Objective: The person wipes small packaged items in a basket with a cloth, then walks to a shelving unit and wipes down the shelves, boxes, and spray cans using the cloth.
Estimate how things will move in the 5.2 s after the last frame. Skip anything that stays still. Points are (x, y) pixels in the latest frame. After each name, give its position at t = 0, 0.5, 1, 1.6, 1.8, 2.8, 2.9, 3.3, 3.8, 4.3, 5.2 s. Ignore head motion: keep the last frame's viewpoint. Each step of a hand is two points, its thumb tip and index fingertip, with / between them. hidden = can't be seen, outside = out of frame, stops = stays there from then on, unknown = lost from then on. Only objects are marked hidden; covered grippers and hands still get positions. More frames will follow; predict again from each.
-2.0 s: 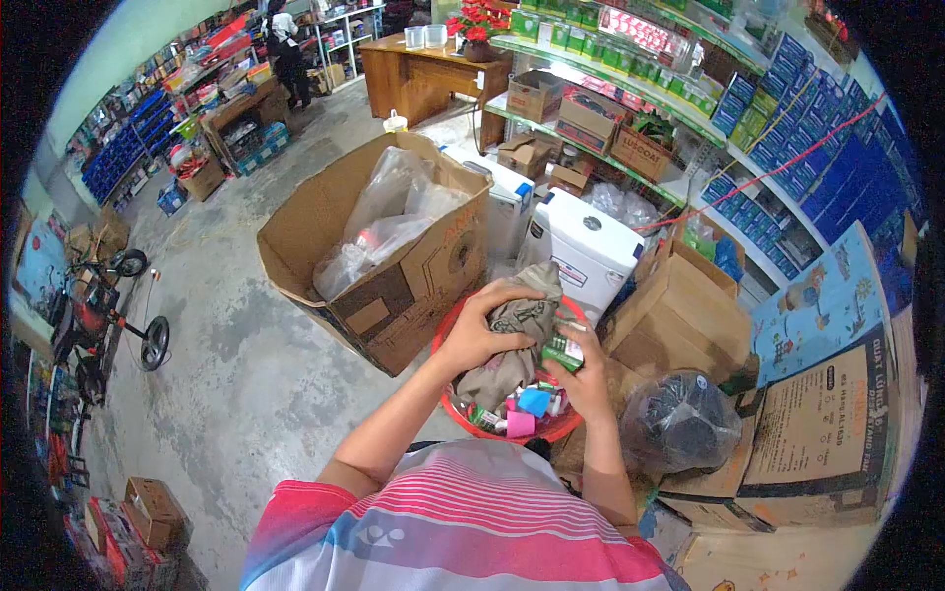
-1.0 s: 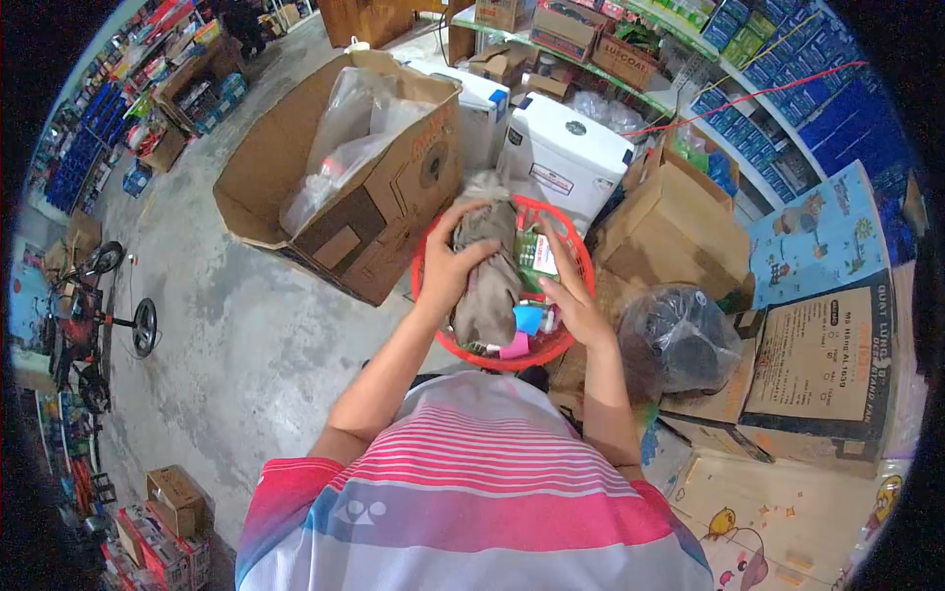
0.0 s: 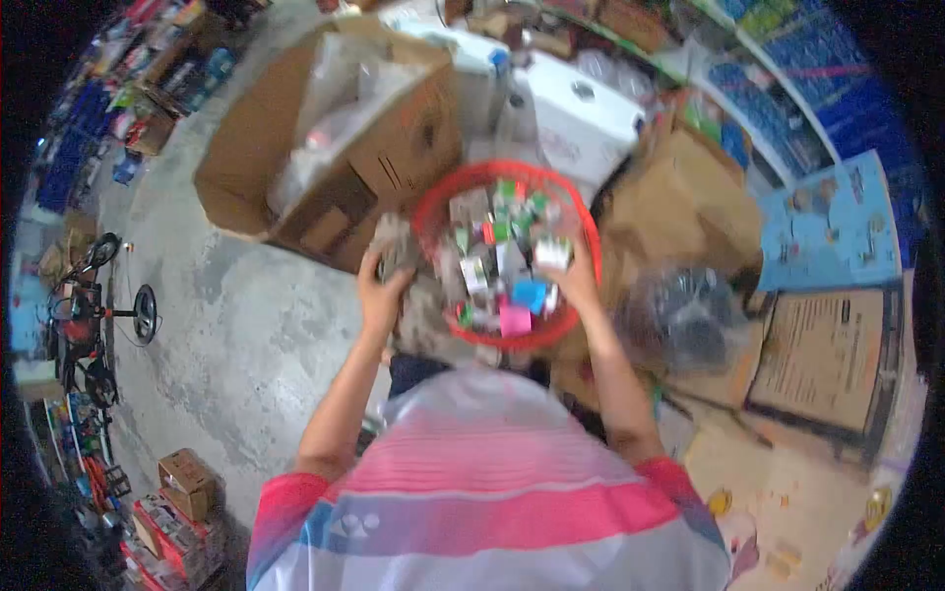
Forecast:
grey-brown cloth: (406, 281) (409, 292) (538, 274) (521, 359) (524, 357) (448, 192) (416, 197) (381, 109) (406, 130) (395, 142) (372, 246)
green and white bulb box: (552, 254) (495, 289) (495, 289) (495, 289) (495, 289) hidden hidden hidden hidden hidden hidden
green, red and white bulb box: (509, 197) (509, 197) (509, 197) (508, 186) (508, 183) (350, 178) (339, 162) (316, 166) (335, 166) (336, 177) (297, 167)
left hand: (410, 272)/(397, 247) (413, 284)/(395, 258) (540, 255)/(535, 227) (526, 200)/(514, 182) (525, 192)/(508, 177) (359, 212)/(341, 138) (353, 195)/(321, 134) (329, 206)/(318, 132) (353, 214)/(327, 121) (348, 226)/(314, 126) (321, 203)/(274, 127)
right hand: (539, 269)/(554, 236) (508, 299)/(500, 274) (522, 296)/(543, 254) (538, 358)/(535, 353) (543, 357)/(536, 351) (447, 189)/(457, 160) (418, 183)/(431, 155) (381, 132)/(404, 62) (402, 147)/(434, 86) (386, 164)/(420, 96) (376, 247)/(383, 184)

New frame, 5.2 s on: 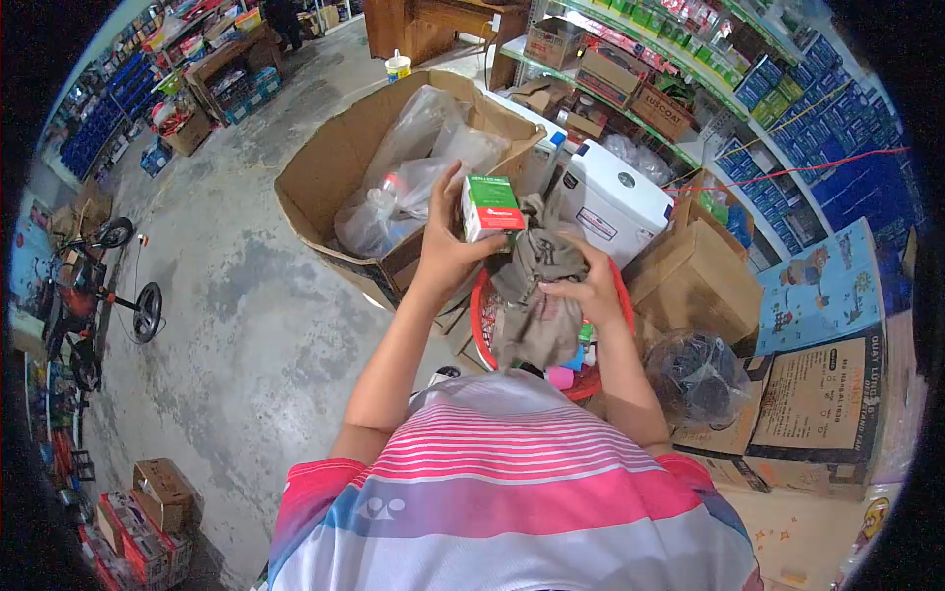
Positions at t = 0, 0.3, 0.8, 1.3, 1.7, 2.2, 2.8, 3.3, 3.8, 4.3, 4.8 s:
grey-brown cloth: (534, 288) (555, 224) (570, 288) (581, 253) (559, 269) (545, 286) (556, 283) (566, 292) (589, 370) (567, 403) (556, 370)
green, red and white bulb box: (490, 208) (522, 235) (513, 212) (538, 224) (502, 211) (506, 231) (503, 231) (536, 262) (524, 301) (540, 335) hidden
left hand: (510, 244)/(458, 165) (526, 267)/(522, 181) (527, 253)/(483, 162) (518, 242)/(511, 197) (509, 235)/(477, 187) (527, 270)/(488, 201) (525, 262)/(489, 203) (541, 295)/(533, 231) (529, 321)/(514, 280) (547, 347)/(542, 318) (530, 340)/(516, 329)
right hand: (543, 289)/(548, 241) (556, 264)/(551, 209) (579, 296)/(578, 240) (586, 256)/(591, 218) (565, 278)/(575, 233) (554, 303)/(561, 246) (556, 301)/(562, 245) (588, 274)/(575, 271) (619, 355)/(603, 346) (594, 400)/(586, 399) (581, 360)/(571, 359)

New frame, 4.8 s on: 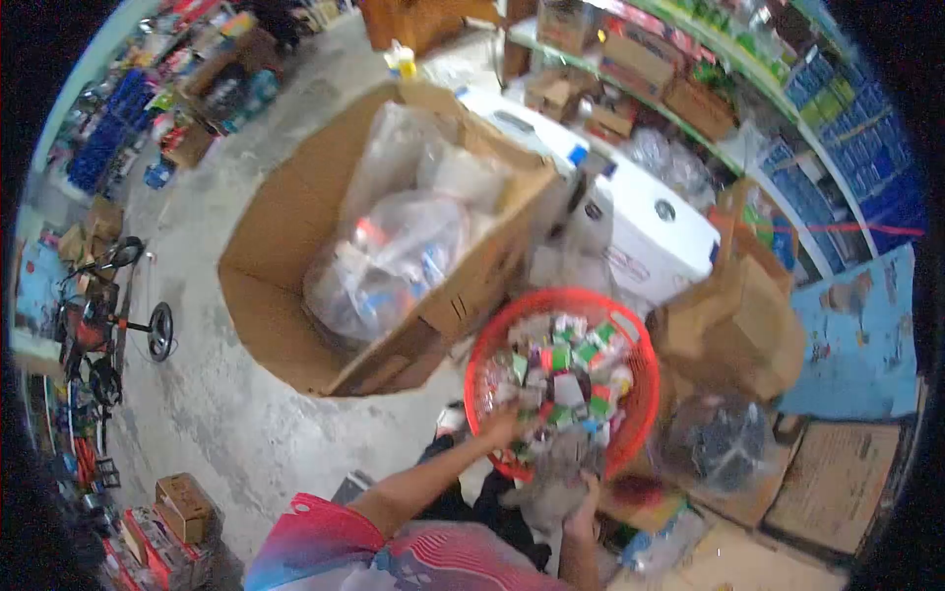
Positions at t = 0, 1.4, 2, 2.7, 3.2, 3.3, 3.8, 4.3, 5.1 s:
grey-brown cloth: (554, 480) (492, 449) (473, 486) (428, 502) (425, 480) (434, 507) (420, 458) (452, 503) (445, 508)
green, red and white bulb box: hidden (566, 368) (546, 387) (548, 322) (546, 414) (565, 408) (532, 420) (547, 448) (599, 400)
left hand: (533, 424)/(520, 405) (475, 423)/(498, 428) (448, 448)/(464, 393) (383, 483)/(402, 405) (431, 486)/(415, 401) (443, 518)/(437, 435) (436, 477)/(400, 396) (442, 526)/(463, 488) (452, 532)/(457, 477)
right hand: (584, 473)/(573, 466) (563, 387)/(579, 345) (479, 484)/(544, 400) (472, 445)/(576, 371) (478, 535)/(547, 456) (491, 526)/(574, 449) (467, 518)/(560, 452) (476, 520)/(532, 457) (516, 477)/(623, 440)

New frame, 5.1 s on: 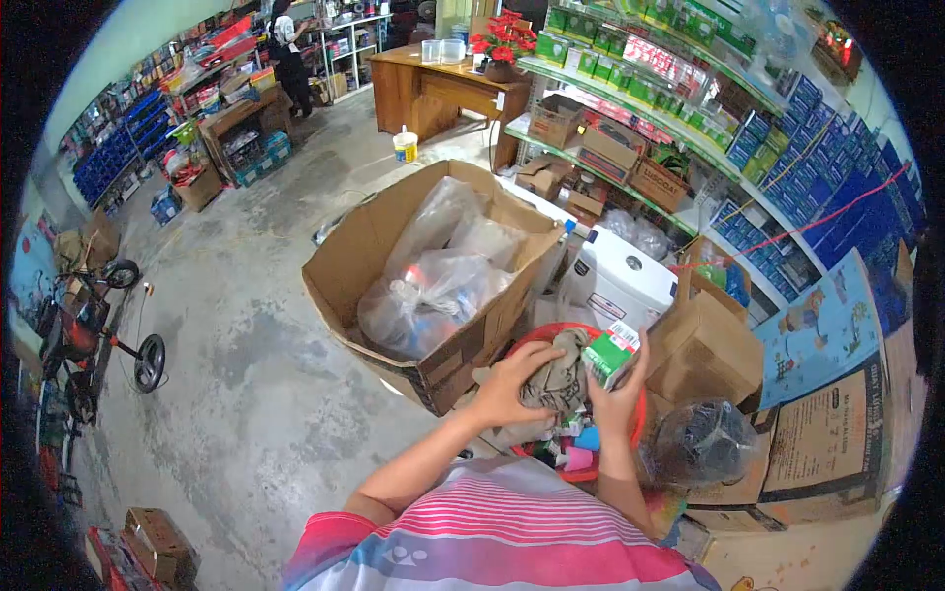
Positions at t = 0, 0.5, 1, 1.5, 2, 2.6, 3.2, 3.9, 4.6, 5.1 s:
grey-brown cloth: (549, 384) (515, 387) (502, 380) (486, 356) (511, 341) (493, 392) (588, 423) (606, 481) (630, 392) (613, 360)
green, red and white bulb box: (611, 353) (570, 365) (549, 333) (551, 330) (565, 378) (587, 382) (589, 372) stops
colorful night-light blister pack: hidden hidden hidden hidden hidden hidden hidden (537, 362) (585, 363) (579, 356)
left hand: (551, 413)/(561, 350) (523, 409)/(513, 351) (506, 382)/(477, 328) (491, 357)/(466, 303) (516, 360)/(511, 314) (502, 392)/(481, 357) (547, 379)/(549, 386) (524, 362)/(532, 367) (569, 378)/(566, 369) (576, 380)/(580, 358)
right hand: (582, 371)/(636, 330) (572, 391)/(604, 346) (534, 364)/(577, 316) (546, 359)/(598, 305) (572, 397)/(593, 357) (590, 388)/(604, 369) (600, 430)/(587, 428) (623, 484)/(612, 481) (616, 414)/(641, 386) (608, 389)/(627, 346)

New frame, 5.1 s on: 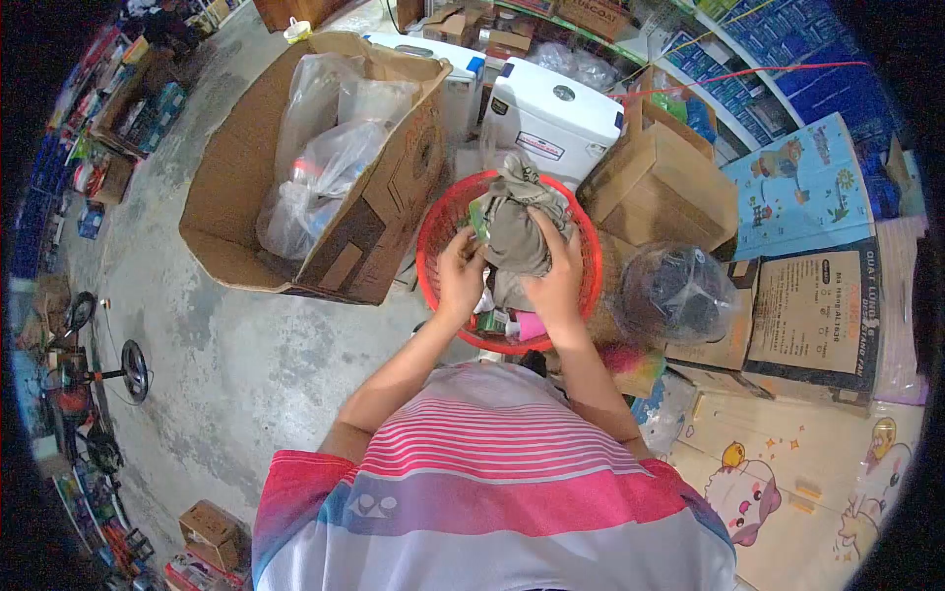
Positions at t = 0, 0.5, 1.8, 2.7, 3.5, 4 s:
grey-brown cloth: (520, 226) (566, 232) (532, 287) (496, 212) (602, 265) (609, 378)
colorful night-light blister pack: (481, 222) (488, 191) (527, 231) (479, 258) (460, 233) (462, 241)
left hand: (484, 254)/(484, 224) (472, 228)/(468, 212) (485, 257)/(475, 199) (458, 231)/(471, 204) (433, 226)/(462, 217) (464, 254)/(459, 230)
right hand: (522, 263)/(534, 207) (560, 267)/(574, 218) (549, 245)/(534, 232) (522, 254)/(505, 205) (596, 293)/(617, 251) (611, 393)/(627, 373)

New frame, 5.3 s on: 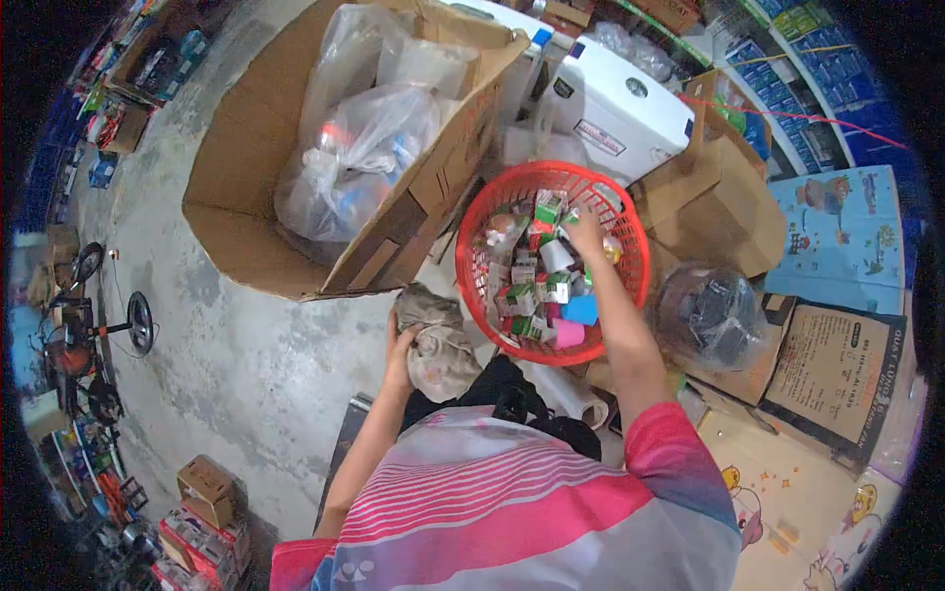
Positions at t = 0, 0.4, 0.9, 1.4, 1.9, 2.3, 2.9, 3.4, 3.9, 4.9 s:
grey-brown cloth: (437, 343) (420, 356) (519, 304) (582, 328) (613, 324) (637, 323) (607, 321) (597, 300) (568, 291) (625, 318)
green, red and white bulb box: (571, 219) (547, 213) (583, 281) (640, 313) (632, 336) (656, 287) (660, 280) (639, 279) (614, 301) (671, 311)
left hand: (421, 330)/(407, 305) (402, 340)/(381, 320) (524, 300)/(499, 246) (586, 335)/(585, 267) (604, 331)/(629, 265) (617, 349)/(650, 286) (609, 321)/(603, 244) (591, 326)/(591, 247) (572, 308)/(563, 239) (620, 332)/(625, 259)
right hand: (560, 225)/(577, 200) (541, 216)/(560, 193) (579, 298)/(601, 251) (622, 342)/(652, 286) (607, 358)/(647, 290) (634, 303)/(663, 265) (662, 308)/(672, 263) (653, 293)/(636, 252) (606, 329)/(630, 265) (659, 329)/(682, 270)

